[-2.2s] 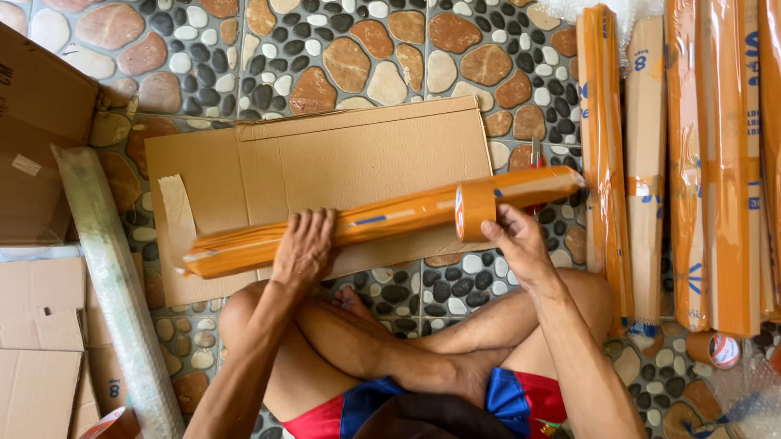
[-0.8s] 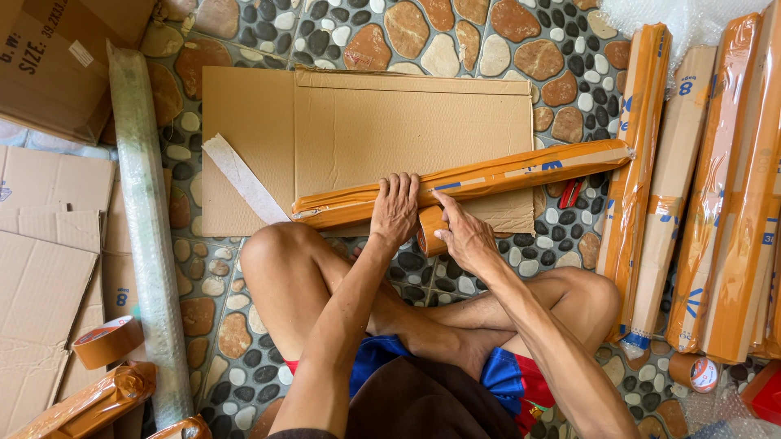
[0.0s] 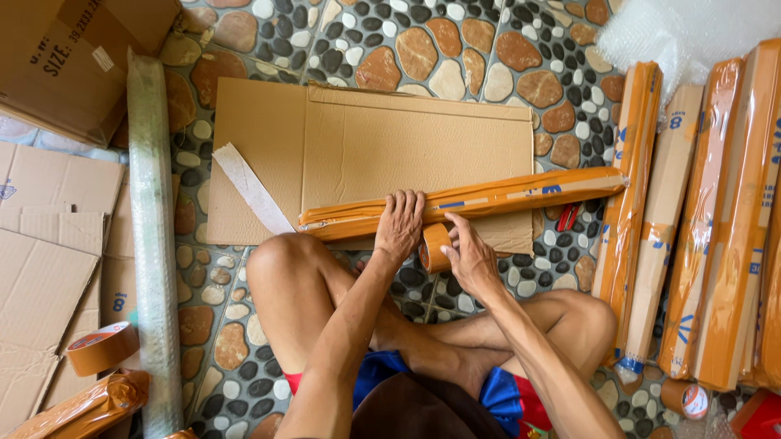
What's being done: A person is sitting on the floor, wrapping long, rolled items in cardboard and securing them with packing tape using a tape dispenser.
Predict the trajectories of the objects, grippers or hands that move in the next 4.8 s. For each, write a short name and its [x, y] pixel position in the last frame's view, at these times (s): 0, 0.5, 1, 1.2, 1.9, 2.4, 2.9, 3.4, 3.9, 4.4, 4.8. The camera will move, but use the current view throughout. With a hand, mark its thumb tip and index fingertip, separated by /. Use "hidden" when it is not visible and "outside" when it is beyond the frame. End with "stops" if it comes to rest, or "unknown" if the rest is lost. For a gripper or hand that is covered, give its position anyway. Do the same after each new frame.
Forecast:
orange-taped long cardboard package: [464, 202] [462, 202] [463, 202] [461, 202] [465, 201] [473, 194] [455, 202] [455, 190] [447, 182] [457, 175] [428, 186]
orange packing tape roll: [436, 248] [436, 246] [435, 248] [434, 248] [440, 231] [440, 231] [427, 210] [436, 242] [427, 218] [425, 210] [394, 231]
left hand: [414, 224]/[421, 197] [415, 225]/[420, 197] [417, 221]/[421, 195] [416, 223]/[420, 197] [447, 241]/[420, 198] [411, 219]/[421, 196] [411, 234]/[413, 197] [406, 228]/[405, 187] [398, 193]/[394, 182] [390, 192]/[387, 169] [369, 197]/[375, 172]
right hand: [447, 254]/[448, 220] [453, 252]/[447, 222] [449, 270]/[441, 247] [447, 265]/[443, 254] [416, 180]/[422, 175] [406, 187]/[409, 186] [424, 221]/[439, 220] [431, 250]/[435, 262] [415, 207]/[429, 221] [414, 197]/[417, 217] [387, 199]/[395, 225]

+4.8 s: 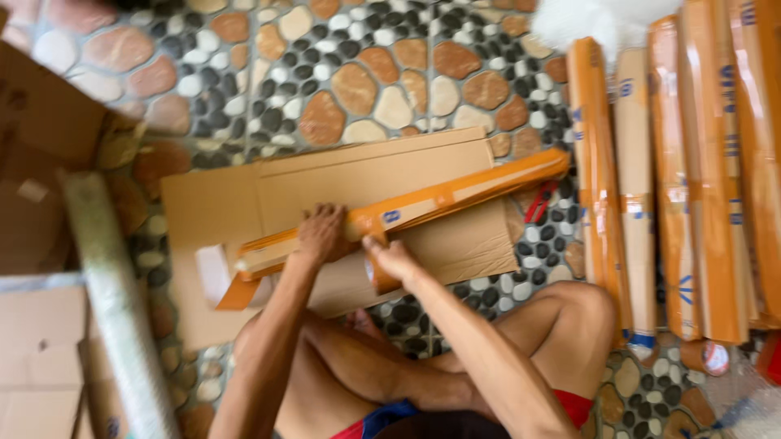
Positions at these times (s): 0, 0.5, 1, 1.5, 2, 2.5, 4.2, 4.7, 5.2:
orange-taped long cardboard package: [405, 211] [415, 208] [420, 203] [420, 203] [420, 203] [406, 204] outside [440, 260] [279, 288]
orange packing tape roll: [382, 268] [389, 258] [383, 257] [382, 275] [383, 289] [423, 314] stops
red utility knife: [539, 202] [541, 214] [421, 185] [402, 191] [391, 242] [414, 274] stops
orange and white tape scrap: [225, 280] [225, 280] [225, 280] [225, 280] [225, 280] [225, 280] outside [250, 207] [303, 161]
left hand: [348, 240]/[349, 214] [370, 234]/[351, 241] [365, 237]/[360, 248] [371, 249]/[348, 252] [388, 261]/[375, 261] [374, 238]/[358, 197] outside [309, 268]/[211, 247] [463, 413]/[404, 377]
right hand: [365, 242]/[381, 261] [540, 201]/[566, 199] [418, 219]/[428, 200] [403, 213]/[406, 202] [398, 251]/[397, 243] [509, 215]/[519, 171] [570, 365]/[605, 384] [365, 319]/[327, 330] outside/[458, 366]

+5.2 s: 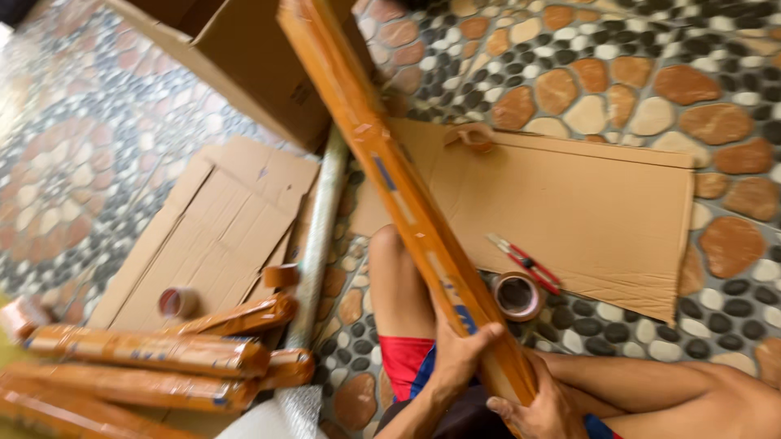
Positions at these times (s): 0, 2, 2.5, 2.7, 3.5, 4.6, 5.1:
orange-taped long cardboard package: [409, 201] [161, 305] hidden hidden hidden hidden hidden
red utility knife: [526, 263] [526, 263] [637, 230] [707, 250] hidden [703, 241] [703, 241]
brown cardboard sheet: [525, 217] [525, 217] [525, 217] [525, 217] [518, 203] [510, 194] [501, 188]
orange and white tape scrap: [471, 137] [471, 137] [465, 136] [481, 111] [482, 73] stops
left hand: [496, 336]/[464, 298] [233, 305]/[214, 301] [483, 181]/[481, 145] [484, 137]/[474, 105] [454, 263]/[501, 233] [449, 219]/[442, 189] [491, 247]/[516, 216]
right hand: [492, 410]/[520, 346] [600, 287]/[614, 275] [623, 265]/[644, 259] [685, 280]/[707, 288] [689, 288]/[681, 295] [562, 275]/[577, 258] [556, 259]/[582, 254]

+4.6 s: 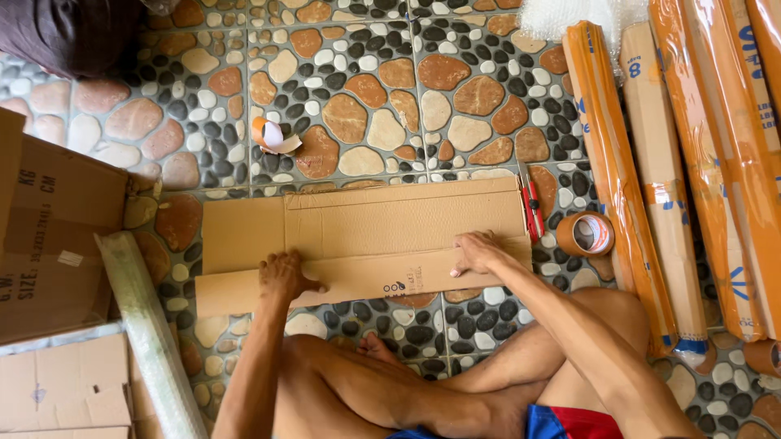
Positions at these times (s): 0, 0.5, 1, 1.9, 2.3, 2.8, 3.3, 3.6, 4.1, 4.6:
brown cardboard sheet: [366, 244] [356, 261] [361, 276] [370, 290] [351, 258] [361, 254] [363, 258] [360, 258] [369, 250] [382, 252]
left hand: [323, 294]/[299, 266] [379, 305]/[385, 267] [380, 332]/[380, 326] [244, 344]/[246, 307] [228, 343]/[235, 335] [260, 343]/[270, 324] [261, 340]/[256, 325] [307, 333]/[309, 294] [316, 328]/[330, 302] [327, 316]/[322, 302]
right hand: [450, 284]/[452, 259] [441, 292]/[456, 266] [464, 328]/[466, 315] [492, 299]/[519, 290] [485, 280]/[485, 276] [477, 298]/[480, 291] [470, 307]/[474, 299] [472, 298]/[475, 289] [469, 301]/[481, 288] [462, 305]/[462, 280]

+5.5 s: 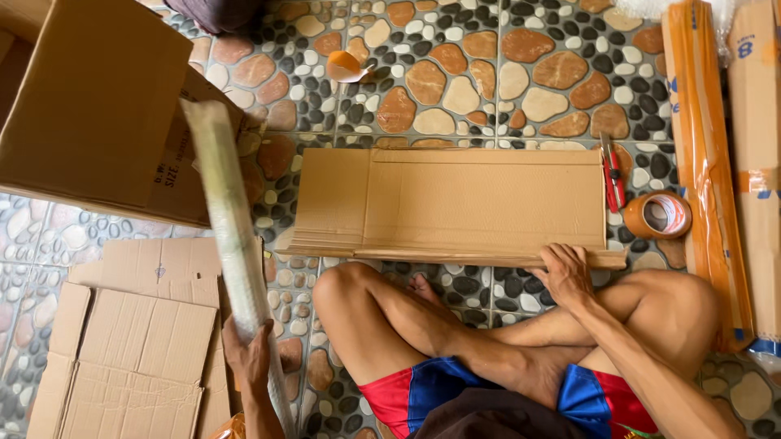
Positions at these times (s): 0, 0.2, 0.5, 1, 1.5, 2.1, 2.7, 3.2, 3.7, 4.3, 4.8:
brown cardboard sheet: [451, 205] [449, 207] [453, 205] [439, 192] [434, 194] [467, 204] [425, 200] [437, 196] [450, 196] [440, 199] [442, 223]
long bubble-wrapped roll: [239, 268] [158, 257] [262, 229] [407, 238] [420, 238] [464, 236] [412, 240] [425, 237] [446, 229] [431, 228] [439, 250]
left hand: [268, 330]/[238, 318] [235, 327]/[188, 326] [285, 235]/[262, 195] [429, 257]/[429, 229] [440, 236]/[430, 227] [467, 225]/[447, 229] [290, 208]/[257, 215] [307, 201]/[275, 198] [426, 236]/[424, 211] [437, 248]/[424, 219] [443, 270]/[424, 239]
right hand: [529, 275]/[543, 269] [529, 277]/[535, 266] [523, 280]/[535, 264] [515, 272]/[527, 268] [496, 258]/[512, 247] [502, 269]/[514, 234] [486, 266]/[500, 233] [491, 264]/[504, 231] [490, 254]/[501, 221] [528, 259]/[545, 232] [503, 272]/[515, 235]

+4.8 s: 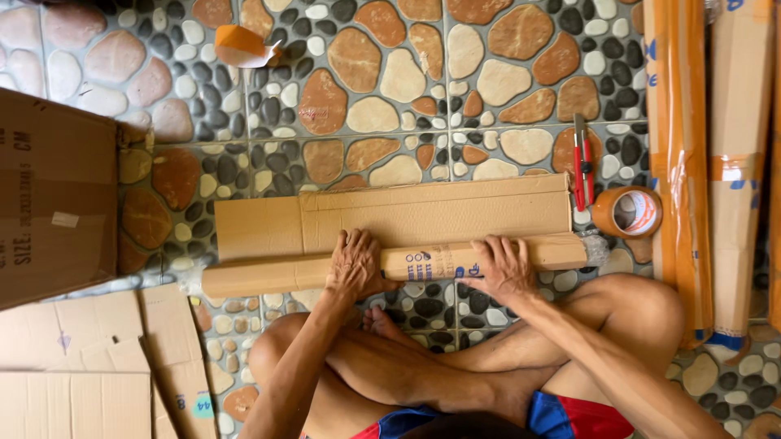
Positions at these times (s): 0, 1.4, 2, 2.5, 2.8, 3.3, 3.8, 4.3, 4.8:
brown cardboard sheet: [394, 238] [388, 217] [377, 214] [378, 223] [380, 227] [382, 231] [456, 177] [457, 172] [404, 193]
long bubble-wrapped roll: [394, 266] [387, 222] [376, 216] [375, 223] [378, 228] [382, 231] [456, 177] [457, 172] [404, 193]
left hand: [400, 294]/[375, 260] [394, 239]/[395, 219] [420, 248]/[400, 186] [412, 254]/[391, 217] [410, 236]/[394, 225] [405, 262]/[403, 217] [507, 140]/[465, 124] [496, 146]/[468, 133] [423, 208]/[441, 156]
right hand: [465, 286]/[475, 248] [440, 226]/[457, 198] [432, 229]/[456, 200] [438, 241]/[454, 204] [492, 241]/[509, 203] [489, 243]/[506, 192] [401, 308]/[411, 303] [405, 307]/[405, 300] [593, 227]/[604, 215]

